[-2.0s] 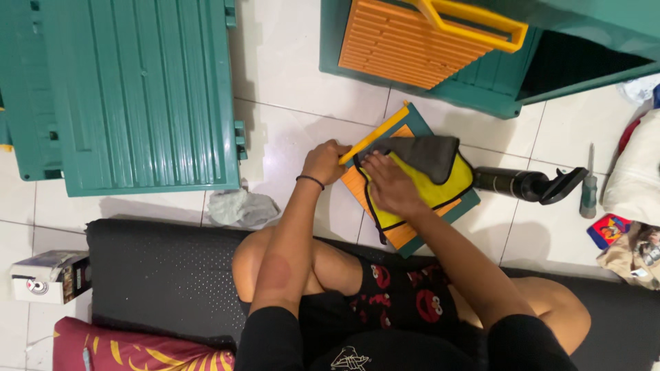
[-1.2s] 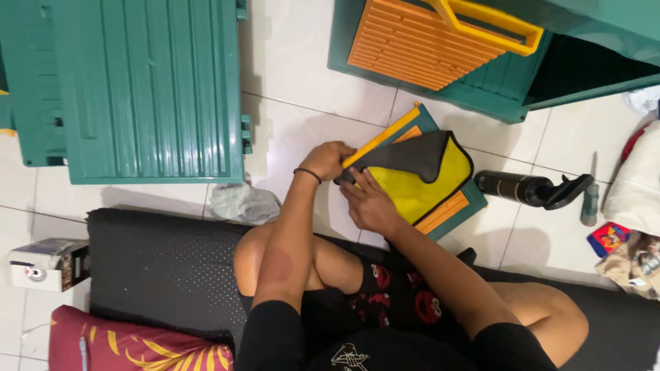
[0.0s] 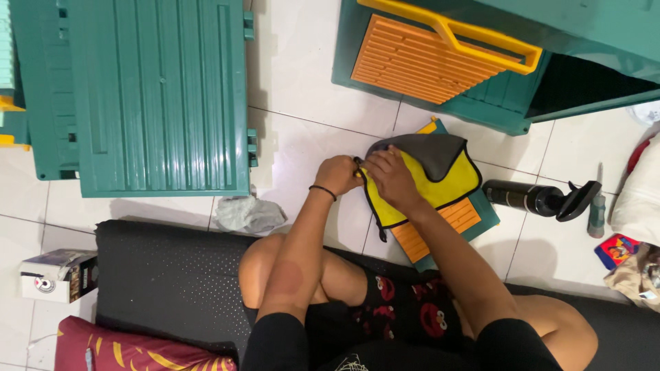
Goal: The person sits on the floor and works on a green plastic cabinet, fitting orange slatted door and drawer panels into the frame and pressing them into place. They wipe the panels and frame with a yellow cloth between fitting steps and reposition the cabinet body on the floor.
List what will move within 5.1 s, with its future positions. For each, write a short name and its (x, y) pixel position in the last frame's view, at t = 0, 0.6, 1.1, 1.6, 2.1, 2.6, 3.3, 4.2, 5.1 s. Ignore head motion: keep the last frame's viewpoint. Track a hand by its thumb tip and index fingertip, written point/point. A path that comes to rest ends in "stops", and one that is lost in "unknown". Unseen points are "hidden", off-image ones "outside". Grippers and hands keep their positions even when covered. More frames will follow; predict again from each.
yellow and gray cloth: (424, 177) (422, 172) (434, 185) (441, 167) (442, 169) (437, 179) (428, 194) (421, 218) (409, 211)
orange slatted door panel with green frame: (427, 193) (428, 193) (427, 195) (428, 195) (427, 197) (425, 196) (427, 195) (430, 192) (399, 180)
left hand: (365, 178)/(356, 175) (368, 180)/(354, 175) (367, 179)/(371, 159) (365, 180)/(381, 155) (366, 179)/(381, 154) (366, 182)/(382, 154) (374, 169)/(380, 160) (374, 180)/(377, 168) (366, 166)/(357, 125)
right hand: (369, 169)/(360, 159) (365, 170)/(357, 158) (403, 176)/(422, 143) (414, 143)/(437, 113) (418, 147)/(434, 120) (412, 163)/(416, 137) (404, 180)/(407, 153) (386, 223)/(388, 189) (374, 215)/(379, 187)

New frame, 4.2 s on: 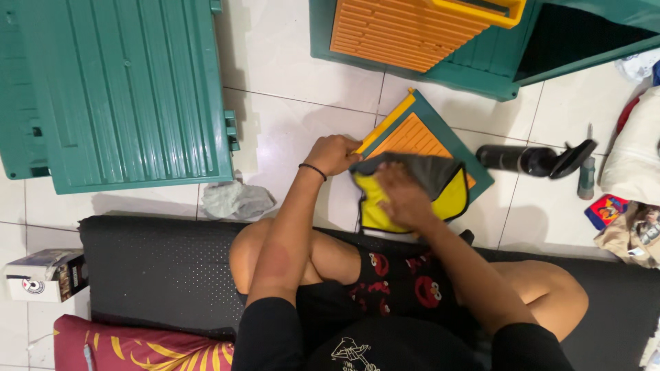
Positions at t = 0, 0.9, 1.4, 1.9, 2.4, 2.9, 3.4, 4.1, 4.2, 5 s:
yellow and gray cloth: (412, 192) (400, 186) (408, 188) (400, 184) (421, 180) (424, 179) (394, 181) (419, 170) (431, 174) (418, 143)
orange slatted door panel with green frame: (421, 165) (388, 155) (386, 160) stops
left hand: (364, 157)/(365, 145) (354, 143)/(341, 101) (356, 143)/(343, 102) (357, 143)/(345, 101) (355, 142)/(342, 103) stops
right hand: (378, 200)/(378, 165) (365, 192)/(369, 163) (382, 171)/(386, 160) (368, 171)/(369, 162) (400, 161)/(407, 154) (418, 169)/(435, 148) (368, 175)/(365, 159) (417, 157)/(420, 143) (437, 158)/(441, 145) (394, 130)/(409, 99)

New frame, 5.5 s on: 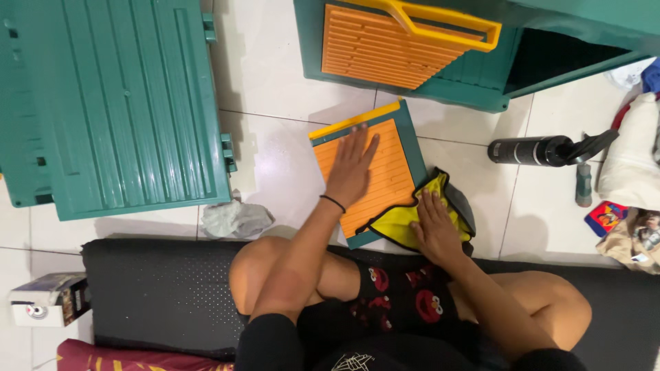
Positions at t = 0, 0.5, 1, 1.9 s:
yellow and gray cloth: (429, 214) (418, 142) (439, 205) (406, 218)
left hand: (367, 166)/(374, 131) (381, 184)/(372, 146) (388, 184)/(378, 143) (391, 179)/(379, 138)
right hand: (414, 223)/(420, 197) (378, 129)/(384, 96) (403, 212)/(417, 178) (347, 237)/(366, 198)

